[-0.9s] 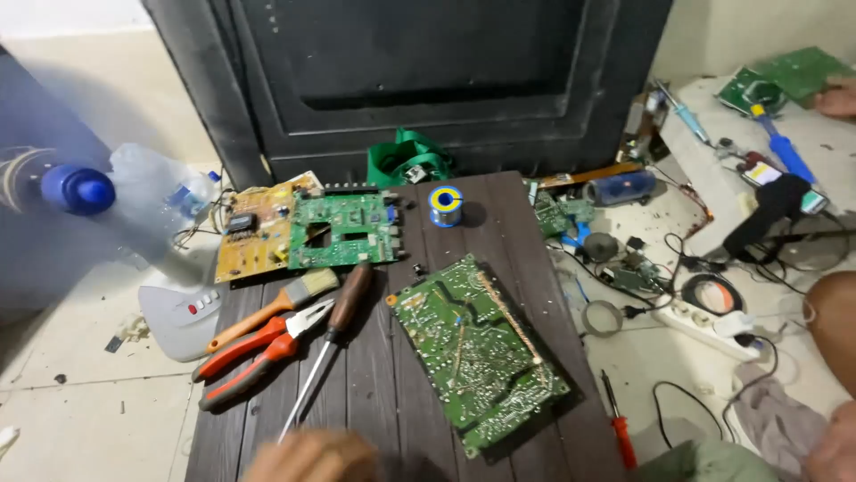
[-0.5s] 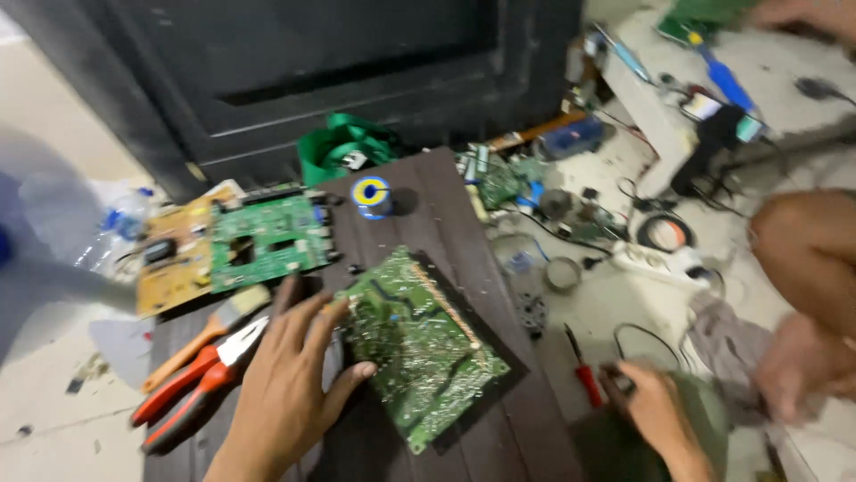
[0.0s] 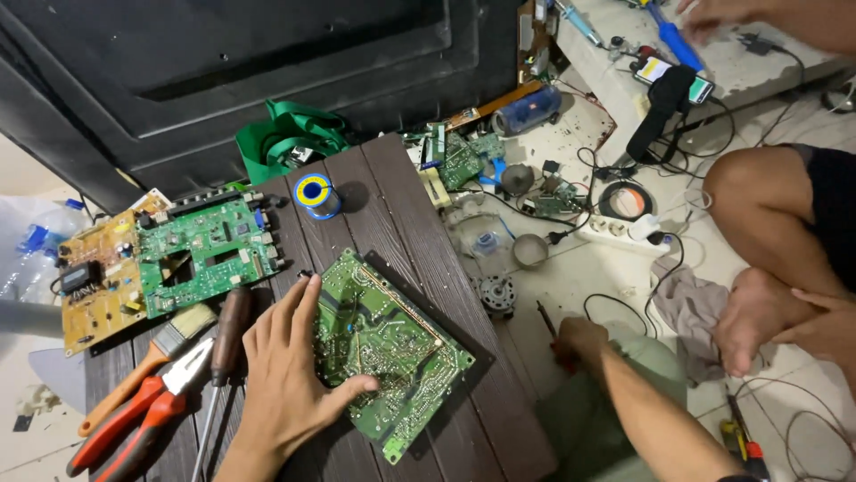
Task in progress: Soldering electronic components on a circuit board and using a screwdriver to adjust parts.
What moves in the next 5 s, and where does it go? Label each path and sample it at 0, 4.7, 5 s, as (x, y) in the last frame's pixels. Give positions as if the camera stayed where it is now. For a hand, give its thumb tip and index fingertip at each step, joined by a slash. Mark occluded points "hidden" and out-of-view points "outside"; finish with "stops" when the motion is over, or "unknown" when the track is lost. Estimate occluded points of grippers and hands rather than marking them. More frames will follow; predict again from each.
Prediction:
dark green circuit board with solder side up: (388, 353) (280, 449) (325, 431)
orange-handled soldering iron: (562, 351) (355, 438) (362, 435)
left hand: (376, 382)/(317, 279) outside/(184, 475) outside/(196, 449)
right hand: (569, 366)/(569, 356) (332, 460)/(331, 464) (344, 462)/(340, 458)

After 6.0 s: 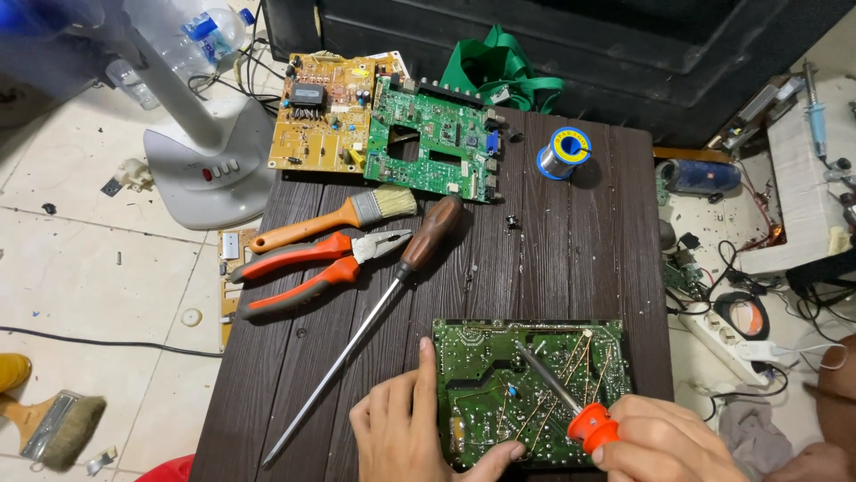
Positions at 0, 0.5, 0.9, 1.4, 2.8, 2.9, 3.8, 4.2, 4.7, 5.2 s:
orange-handled soldering iron: (593, 427) (589, 428) (585, 436) (588, 433) (598, 399) stops
right hand: (600, 454)/(600, 449) (589, 452)/(593, 445) (571, 456)/(587, 459) (579, 460)/(592, 454) (618, 417)/(612, 434) stops

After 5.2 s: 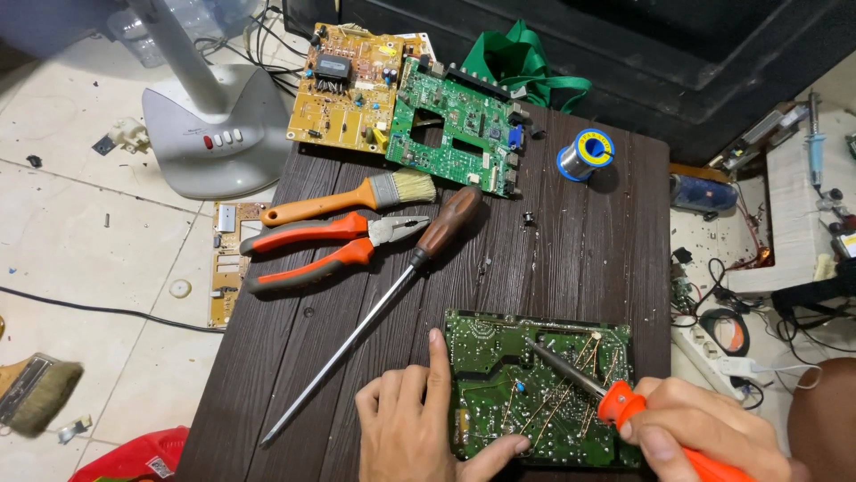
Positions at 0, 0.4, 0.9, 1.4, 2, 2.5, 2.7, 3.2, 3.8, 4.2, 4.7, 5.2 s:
orange-handled soldering iron: (621, 404) (619, 384) (629, 400) (624, 398) (625, 395) (623, 387) (618, 384) (610, 370) (595, 372) (626, 386) (660, 431) (622, 430)
left hand: (532, 440)/(436, 335) (533, 442)/(436, 336) (536, 443)/(428, 334) (533, 441)/(432, 336) (530, 438)/(431, 335) (532, 441)/(436, 336) (532, 444)/(435, 337) (532, 445)/(434, 339) (535, 451)/(435, 337) (538, 457)/(437, 345) (538, 456)/(434, 345) (537, 447)/(434, 341)
right hand: (645, 423)/(632, 440) (646, 386)/(637, 406) (659, 414)/(638, 434) (649, 407)/(634, 431) (654, 401)/(639, 429) (653, 387)/(642, 420) (646, 377)/(639, 414) (633, 355)/(630, 399) (605, 370)/(610, 405) (652, 379)/(654, 423) (698, 452)/(669, 476) (626, 447)/(624, 467)

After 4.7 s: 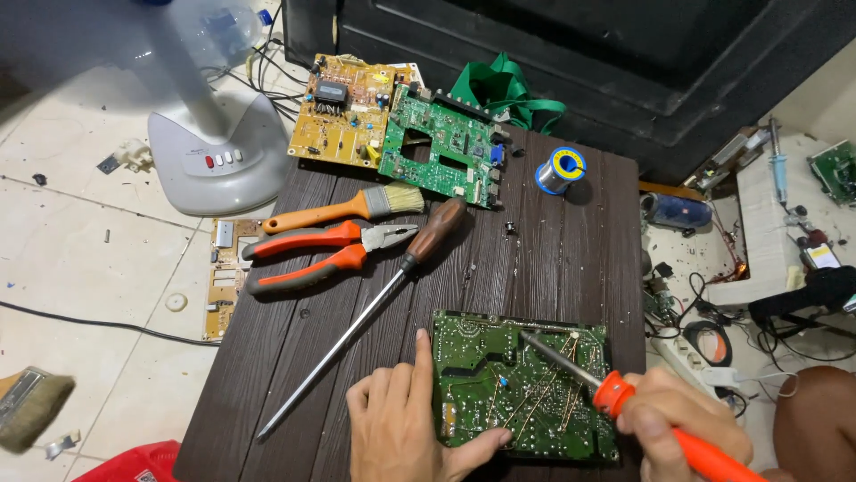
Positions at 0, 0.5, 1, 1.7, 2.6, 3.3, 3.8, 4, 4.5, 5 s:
orange-handled soldering iron: (614, 395) (588, 407) stops
right hand: (643, 408)/(623, 435) (591, 420)/(591, 440) (590, 416)/(592, 441) (584, 424)/(587, 441) (581, 419)/(584, 440) (588, 417)/(593, 439) (592, 425)/(593, 441) (592, 423)/(593, 442) (588, 416)/(599, 454) (594, 423)/(597, 445)

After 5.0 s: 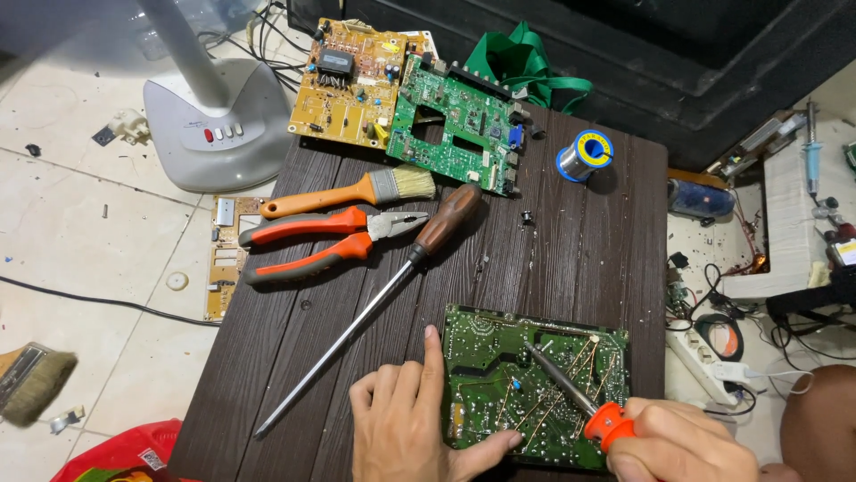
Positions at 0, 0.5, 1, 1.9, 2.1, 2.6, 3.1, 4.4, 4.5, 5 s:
orange-handled soldering iron: (609, 426) (608, 430) (610, 433) (611, 437) stops
right hand: (617, 443)/(618, 464) (614, 424)/(628, 478) (615, 427)/(626, 475) (612, 444)/(622, 477) (634, 443)/(630, 479) (632, 445)/(631, 478) (613, 434)/outside (612, 453)/(615, 477) stops

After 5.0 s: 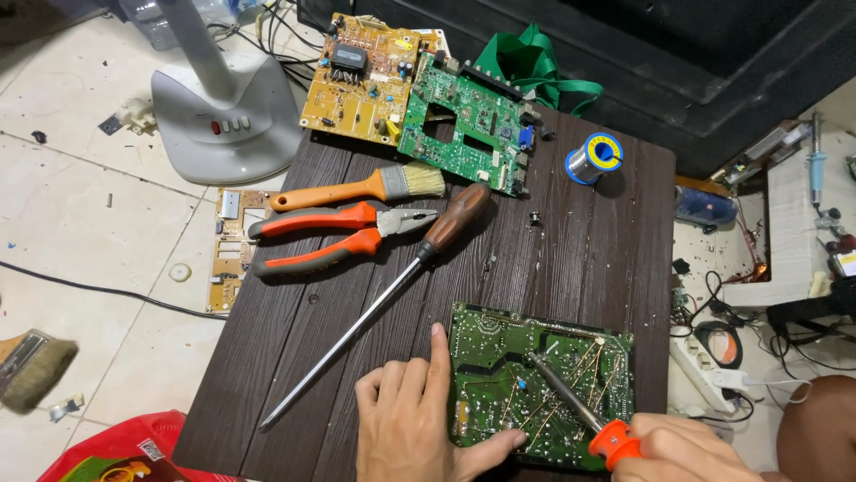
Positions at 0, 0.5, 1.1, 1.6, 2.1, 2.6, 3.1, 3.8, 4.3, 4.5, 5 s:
orange-handled soldering iron: (614, 445) (618, 445) (618, 436) (621, 434) (619, 427) (618, 430) (618, 426) (629, 422) (617, 415) stops
right hand: (616, 456)/(619, 479) (620, 451)/(630, 477) (621, 443)/outside (620, 440)/(636, 480) (633, 436)/(632, 476) (629, 431)/(628, 472) (629, 432)/(628, 472) (649, 436)/(644, 475) (634, 433)/(627, 461) stops

